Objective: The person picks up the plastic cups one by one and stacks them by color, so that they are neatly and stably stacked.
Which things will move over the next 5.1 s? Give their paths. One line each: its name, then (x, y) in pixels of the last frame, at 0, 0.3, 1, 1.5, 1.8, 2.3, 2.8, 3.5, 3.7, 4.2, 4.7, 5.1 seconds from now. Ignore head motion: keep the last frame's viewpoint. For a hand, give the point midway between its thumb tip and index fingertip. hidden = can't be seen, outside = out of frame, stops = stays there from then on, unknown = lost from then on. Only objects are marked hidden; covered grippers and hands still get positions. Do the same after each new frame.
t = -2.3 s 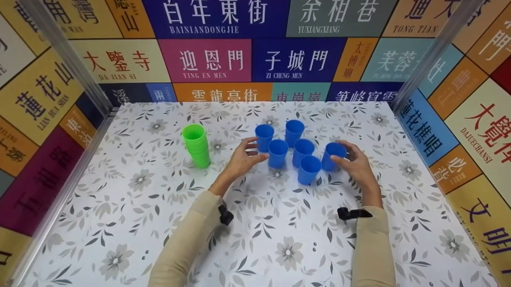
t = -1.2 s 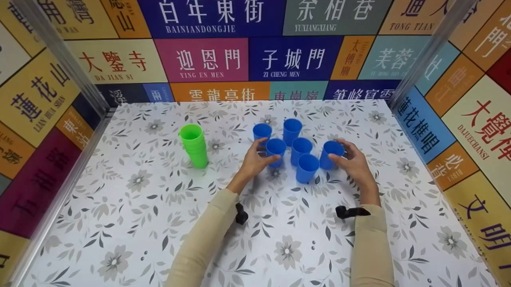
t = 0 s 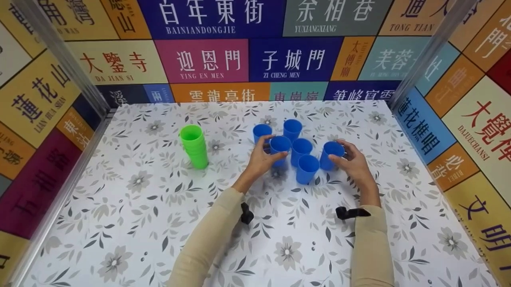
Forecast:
blue plastic cup: (279, 150) (282, 145) (308, 125) (332, 128) (338, 135) (334, 149) stops
left hand: (285, 140) (289, 135) (316, 114) (339, 118) (344, 123) (344, 127) (326, 118) (284, 106) (274, 106) (267, 120) (267, 128) (268, 128)

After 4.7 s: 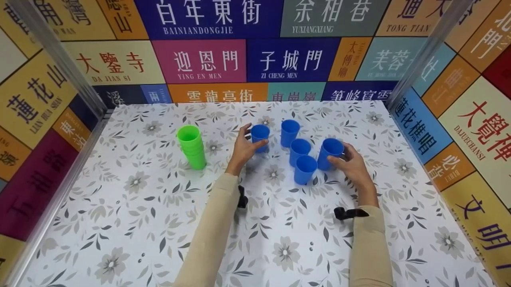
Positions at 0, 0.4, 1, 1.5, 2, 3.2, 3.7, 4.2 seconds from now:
blue plastic cup: (260, 137) (261, 137) (260, 136) (263, 130) (278, 123) (337, 125) (339, 134) (333, 146)
left hand: (264, 128) (266, 129) (265, 127) (269, 121) (284, 113) (344, 115) (345, 124) (335, 123)

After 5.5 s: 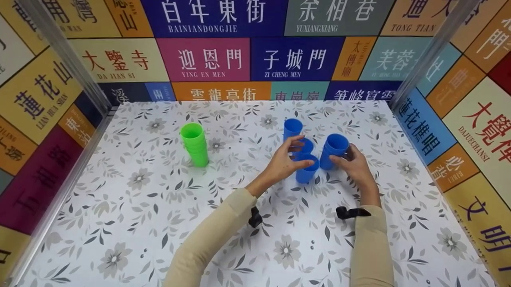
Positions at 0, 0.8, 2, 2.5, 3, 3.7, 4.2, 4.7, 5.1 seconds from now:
blue plastic cup: (307, 170) (307, 170) (308, 169) (308, 160) (310, 147) (328, 128) (342, 122) (343, 134) (338, 142)
left hand: (314, 145) (310, 159) (315, 161) (314, 150) (316, 136) (335, 116) (349, 111) (351, 117) (343, 117)

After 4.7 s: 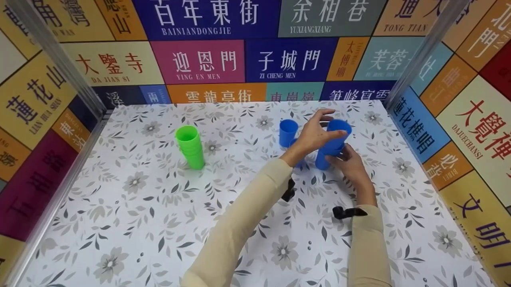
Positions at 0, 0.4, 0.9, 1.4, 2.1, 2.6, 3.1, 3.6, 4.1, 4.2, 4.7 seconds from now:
blue plastic cup: (295, 154) (295, 154) (295, 154) (295, 154) (295, 154) (297, 152) (299, 149) (299, 135) (307, 123) (309, 120) (326, 115)
left hand: (345, 117) (337, 117) (318, 120) (304, 128) (301, 141) (303, 145) (306, 139) (308, 125) (314, 113) (314, 111) (332, 103)

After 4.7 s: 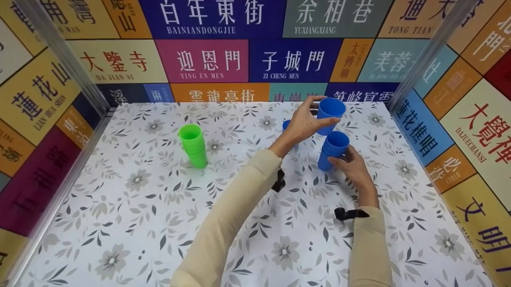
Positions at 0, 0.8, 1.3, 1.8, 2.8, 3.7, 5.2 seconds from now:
blue plastic cup: (330, 116) (344, 126) (339, 139) stops
left hand: (336, 104) (351, 115) (348, 117) (322, 111) (294, 116) (296, 124) (298, 109)

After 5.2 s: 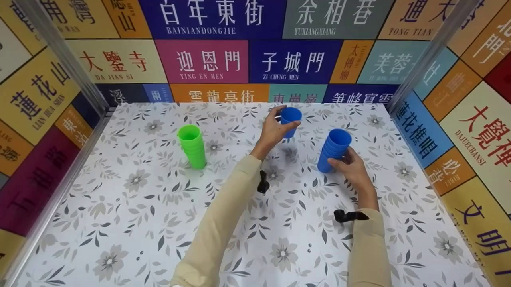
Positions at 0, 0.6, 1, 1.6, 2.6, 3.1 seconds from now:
blue plastic cup: (290, 122) (307, 116) (322, 117) (345, 118) (344, 129) (340, 136)
left hand: (297, 110) (313, 103) (328, 105) (351, 108) (351, 119) (345, 122)

